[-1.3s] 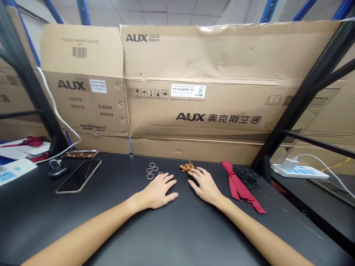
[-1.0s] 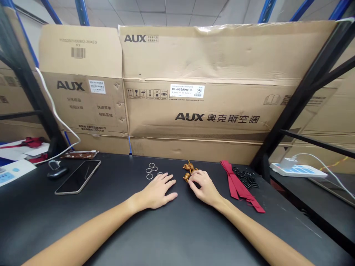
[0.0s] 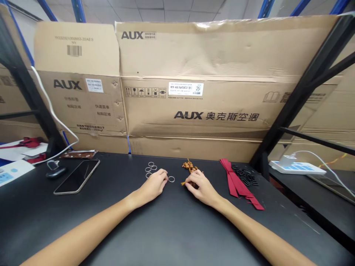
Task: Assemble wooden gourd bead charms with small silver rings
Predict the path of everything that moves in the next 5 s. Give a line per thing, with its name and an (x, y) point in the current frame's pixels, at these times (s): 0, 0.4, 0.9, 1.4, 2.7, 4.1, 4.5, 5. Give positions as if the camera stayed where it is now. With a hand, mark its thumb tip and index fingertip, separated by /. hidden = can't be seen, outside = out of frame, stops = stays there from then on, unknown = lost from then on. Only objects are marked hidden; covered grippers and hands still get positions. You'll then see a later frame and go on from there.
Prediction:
wooden gourd bead charm: (187, 183) (188, 183) (188, 183) (182, 188) (177, 193) (180, 196) (182, 195) (185, 187)
small silver ring: (171, 179) (172, 180) (168, 181) (176, 186) (177, 186) (178, 190) stops
left hand: (167, 179)/(169, 182) (170, 182)/(173, 182) (167, 181)/(168, 186) (176, 185)/(175, 192) (178, 186)/(176, 194) (177, 188)/(176, 196) (177, 187)/(175, 194) (175, 191)/(175, 193)
right hand: (187, 183)/(186, 186) (186, 182)/(187, 186) (186, 182)/(187, 187) (182, 184)/(182, 192) (180, 187)/(181, 192) (181, 188)/(183, 193) (180, 188)/(185, 190) (183, 188)/(184, 188)

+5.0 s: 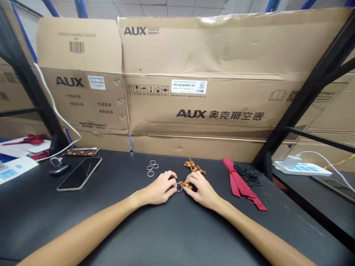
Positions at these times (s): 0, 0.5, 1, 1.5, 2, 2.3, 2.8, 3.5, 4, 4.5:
wooden gourd bead charm: (187, 185) (184, 189) (184, 188) (185, 188) (184, 189) (185, 184) (186, 183) (186, 186) (179, 180) (174, 163)
small silver ring: (179, 188) (178, 187) (179, 186) (179, 186) (178, 186) (178, 186) (180, 189) (184, 195) (175, 182) (171, 165)
left hand: (177, 190)/(177, 192) (181, 192)/(177, 193) (179, 191)/(177, 192) (178, 189)/(177, 192) (178, 188)/(177, 192) (179, 190)/(178, 192) (180, 191)/(180, 194) (181, 196)/(183, 200) (178, 189)/(176, 190) (177, 188)/(176, 179)
right hand: (185, 186)/(186, 187) (182, 192)/(181, 192) (182, 191)/(182, 190) (183, 191)/(182, 190) (182, 190)/(181, 190) (185, 186)/(184, 184) (186, 183)/(185, 182) (185, 187)/(183, 187) (185, 186)/(186, 188) (183, 188)/(180, 177)

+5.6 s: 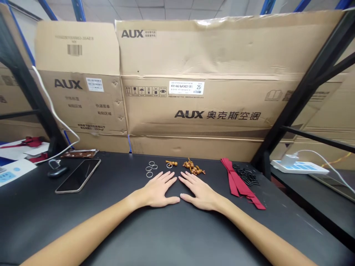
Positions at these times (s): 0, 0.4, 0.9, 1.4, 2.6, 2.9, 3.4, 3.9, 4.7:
wooden gourd bead charm: hidden hidden hidden hidden (192, 171) (191, 175) (192, 178) (186, 182) (186, 183)
small silver ring: (149, 174) (149, 174) (149, 174) (149, 174) (167, 178) (172, 179) (175, 182) (175, 184) (173, 185)

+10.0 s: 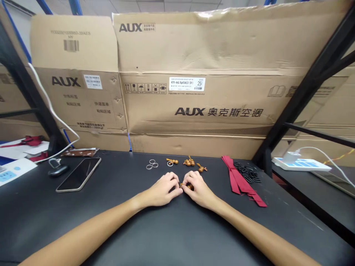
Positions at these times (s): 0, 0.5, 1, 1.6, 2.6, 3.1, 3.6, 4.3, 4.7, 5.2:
wooden gourd bead charm: (187, 185) (186, 185) (186, 184) (185, 185) (186, 183) (181, 171) (171, 156) stops
small silver ring: (180, 185) (180, 186) (179, 185) (178, 185) (177, 185) (174, 171) (166, 156) stops
left hand: (181, 189)/(179, 193) (180, 190)/(179, 191) (177, 187)/(179, 189) (179, 188)/(178, 189) (177, 187)/(176, 189) (175, 185)/(173, 179) (176, 189)/(175, 174) stops
right hand: (184, 185)/(184, 188) (184, 184)/(184, 186) (184, 183)/(184, 186) (183, 185)/(183, 187) (184, 183)/(184, 181) (185, 186)/(182, 182) (182, 192)/(179, 175) (182, 191)/(180, 175) (182, 192)/(179, 176) (183, 189)/(182, 175)

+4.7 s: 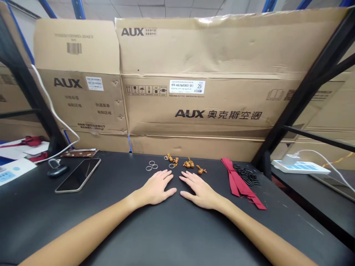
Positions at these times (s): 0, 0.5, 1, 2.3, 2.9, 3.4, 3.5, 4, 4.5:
wooden gourd bead charm: (201, 171) (201, 171) hidden (186, 184) (187, 184) (182, 191) (183, 190) (184, 189) (180, 194)
small silver ring: (155, 166) (155, 166) hidden (173, 182) (172, 183) (175, 185) stops
left hand: (176, 190)/(175, 176) (176, 190)/(174, 176) (170, 180)/(163, 169) (172, 182)/(172, 187) (172, 182)/(171, 187) (174, 184)/(173, 188) (175, 185)/(173, 189) (176, 184)/(174, 190) (175, 185)/(173, 192)
right hand: (182, 194)/(179, 177) (183, 191)/(181, 177) (193, 176)/(194, 166) (187, 183)/(187, 187) (186, 184)/(186, 187) (181, 192)/(180, 195) (182, 191)/(181, 194) (182, 188)/(181, 192) (179, 193)/(176, 197)

